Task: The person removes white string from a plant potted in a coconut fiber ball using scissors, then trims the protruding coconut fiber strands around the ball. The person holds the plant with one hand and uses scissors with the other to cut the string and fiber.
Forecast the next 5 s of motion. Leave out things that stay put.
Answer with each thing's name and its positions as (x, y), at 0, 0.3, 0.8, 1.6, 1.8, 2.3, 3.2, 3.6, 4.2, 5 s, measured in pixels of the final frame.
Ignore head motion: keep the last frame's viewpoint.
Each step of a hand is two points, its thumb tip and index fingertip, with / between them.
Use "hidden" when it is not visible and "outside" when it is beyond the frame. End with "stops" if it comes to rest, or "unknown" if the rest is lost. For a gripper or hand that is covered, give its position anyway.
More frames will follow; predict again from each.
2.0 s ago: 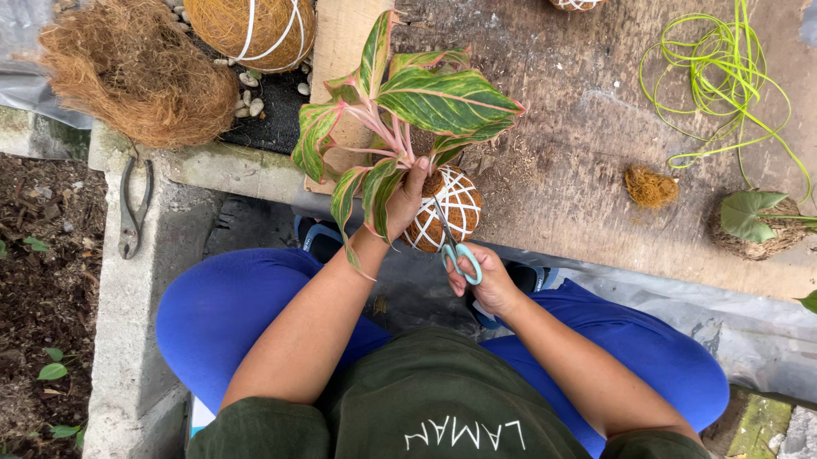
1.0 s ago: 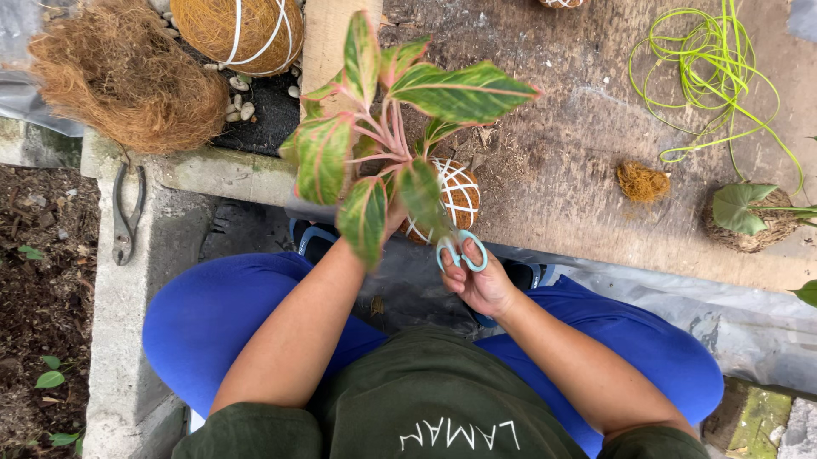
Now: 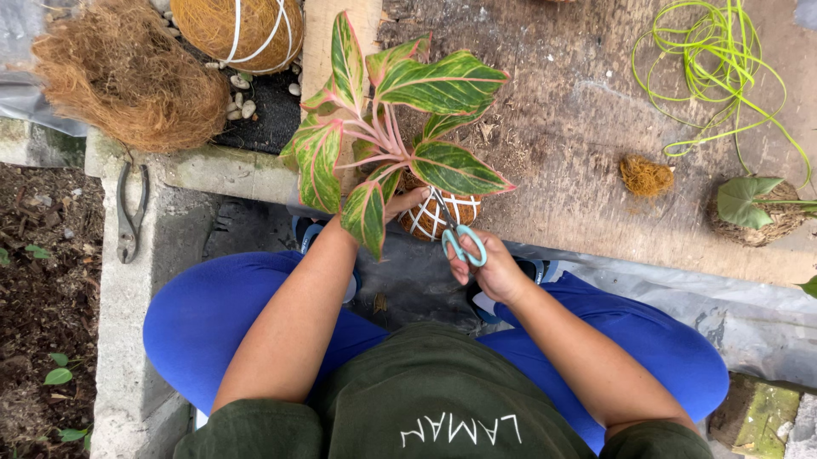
leafy plant in string-wrapped coconut fiber ball: (434, 199) (431, 199) (436, 198) (435, 187) (433, 188) (431, 190) (427, 200) (428, 201) (412, 208) (424, 199)
scissors with light blue handles: (454, 229) (497, 240) (509, 191) (513, 192) (515, 193) (521, 195) stops
left hand: (429, 196)/(420, 168) (426, 194)/(413, 162) (429, 192)/(419, 162) (416, 168)/(423, 141) (449, 193)/(435, 151) (413, 170)/(435, 154) (428, 175)/(445, 167) (433, 178)/(454, 180) (404, 190)/(417, 181) (419, 177)/(433, 171)
right hand: (461, 234)/(451, 253) (496, 247)/(498, 253) (505, 192)/(532, 174) (462, 197)/(468, 191) (452, 201)/(462, 191) (450, 207)/(456, 188) (448, 202)/(452, 184) (452, 196)/(453, 188) (441, 215)/(445, 201) (453, 210)/(455, 206)

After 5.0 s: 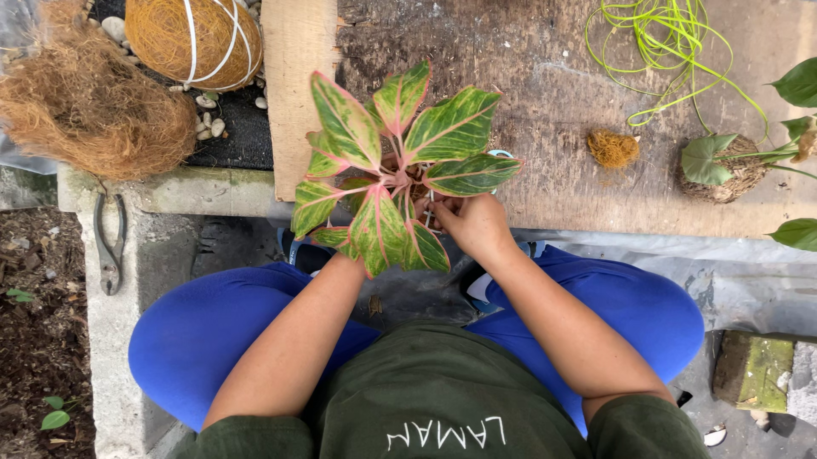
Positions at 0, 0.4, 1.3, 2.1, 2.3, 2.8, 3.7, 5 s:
leafy plant in string-wrapped coconut fiber ball: (406, 198) (410, 186) (426, 150) (414, 153) (410, 156) (411, 171) (421, 166) (421, 163)
left hand: (399, 177)/(412, 170) (399, 155)/(417, 149) (417, 100)/(416, 91) (422, 93)/(409, 81) (408, 100)/(401, 88) (417, 118)/(418, 110) (420, 114)/(417, 103) (436, 175)/(414, 123)
right hand: (435, 205)/(437, 201) (433, 182)/(435, 181) (430, 115)/(451, 123) (424, 133)/(428, 139) (432, 138)/(423, 127) (425, 159)/(426, 150) (440, 151)/(437, 143) (440, 148)/(436, 138)

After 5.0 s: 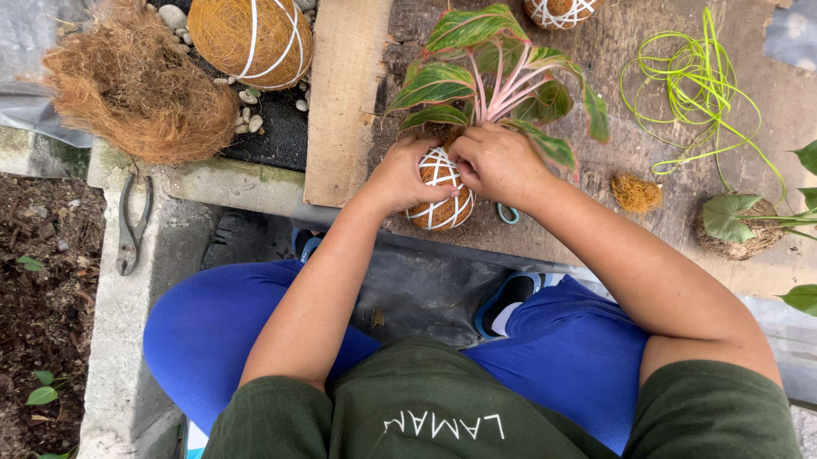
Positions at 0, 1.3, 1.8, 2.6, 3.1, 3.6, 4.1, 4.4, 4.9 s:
left hand: (453, 195)/(438, 143) (447, 204)/(438, 148) (446, 198)/(433, 144) (448, 196)/(438, 145) (443, 208)/(439, 149) (437, 205)/(442, 154) (434, 190)/(434, 135) (450, 192)/(436, 132) (444, 185)/(435, 132)
right hand: (462, 170)/(460, 160) (457, 183)/(462, 171) (459, 170)/(460, 167) (452, 168)/(454, 157) (452, 193)/(460, 173) (458, 195)/(461, 185) (452, 177)/(459, 169) (453, 165)/(456, 163) (450, 165)/(451, 165)

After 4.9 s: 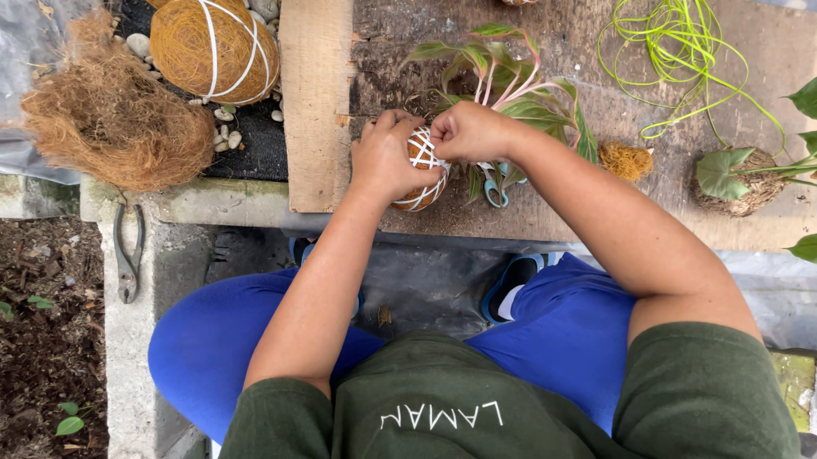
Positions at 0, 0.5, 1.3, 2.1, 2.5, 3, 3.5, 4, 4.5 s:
left hand: (435, 176)/(420, 124) (439, 182)/(425, 126) (434, 183)/(420, 125) (426, 178)/(414, 121) (431, 178)/(415, 119) (444, 181)/(416, 117) (447, 187)/(420, 121) stops

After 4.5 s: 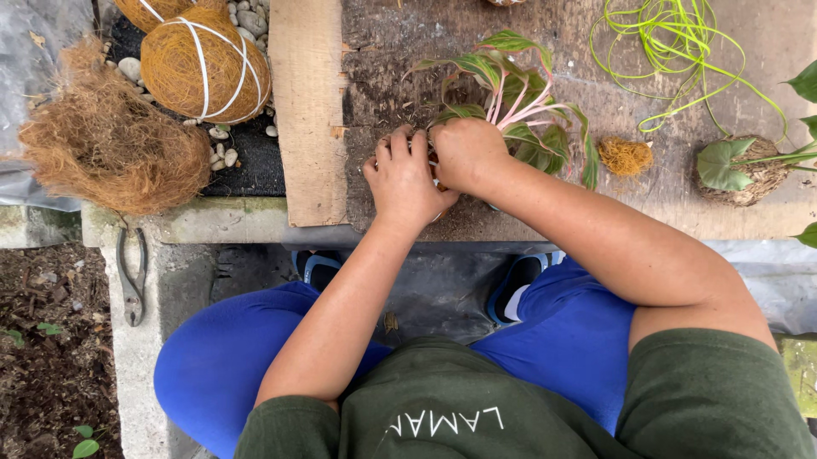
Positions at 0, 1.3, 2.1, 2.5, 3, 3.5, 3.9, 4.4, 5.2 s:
leafy plant in string-wrapped coconut fiber ball: (428, 166) (422, 167) (419, 169) (414, 165) (422, 174) (452, 159) (483, 141) (505, 102) (415, 143)
thin piece of white string: hidden hidden hidden hidden hidden (407, 184) (433, 193) (445, 195) (474, 204)
left hand: (449, 194)/(420, 133) (439, 196)/(419, 131) (435, 196)/(413, 132) (429, 180)/(401, 126) (392, 131)/(402, 131) (400, 149)/(400, 164) (417, 174)/(404, 172) (450, 159)/(417, 77) (368, 150)/(392, 118)
right hand: (446, 164)/(447, 149) (452, 183)/(452, 170) (437, 177)/(446, 167) (429, 168)/(442, 162) (427, 189)/(431, 136) (448, 198)/(478, 125) (477, 181)/(526, 108) (497, 162)/(561, 64) (479, 136)/(478, 151)

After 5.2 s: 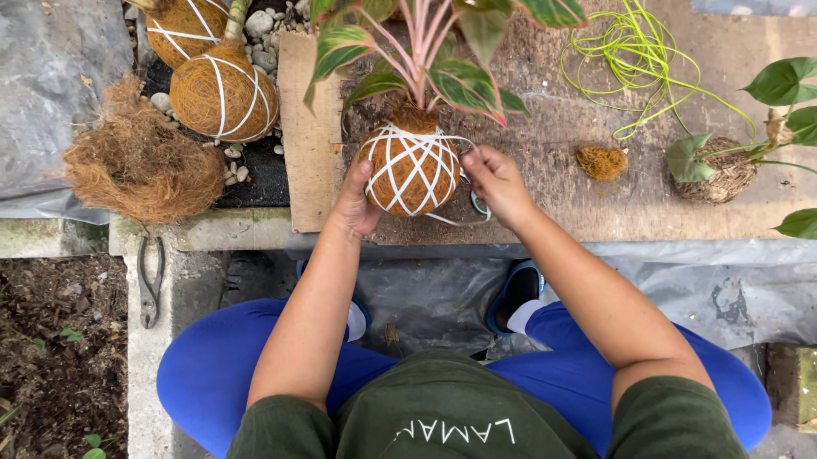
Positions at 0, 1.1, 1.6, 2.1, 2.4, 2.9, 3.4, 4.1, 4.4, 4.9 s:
leafy plant in string-wrapped coconut fiber ball: (411, 163) (423, 177) (388, 152) (390, 159) (407, 166) (411, 173) (426, 178) (430, 175) (443, 174) (439, 162)
thin piece of white string: (470, 219) (435, 214) (468, 180) (547, 164) stops
left hand: (367, 168)/(390, 144) (395, 186)/(394, 153) (334, 165)/(376, 141) (337, 179)/(377, 151) (362, 185)/(397, 153) (410, 181)/(378, 149) (435, 210)/(393, 155) (429, 175)/(425, 160) (441, 152)/(422, 136) (433, 135)/(422, 135)
right hand: (472, 156)/(472, 171) (421, 222)/(432, 209) (501, 183)/(509, 180) (442, 193)/(420, 178) (447, 186)/(442, 186) (495, 145)/(509, 155) (422, 205)/(440, 159) (449, 194)/(451, 189) (455, 197)/(458, 197) (441, 207)/(450, 189)

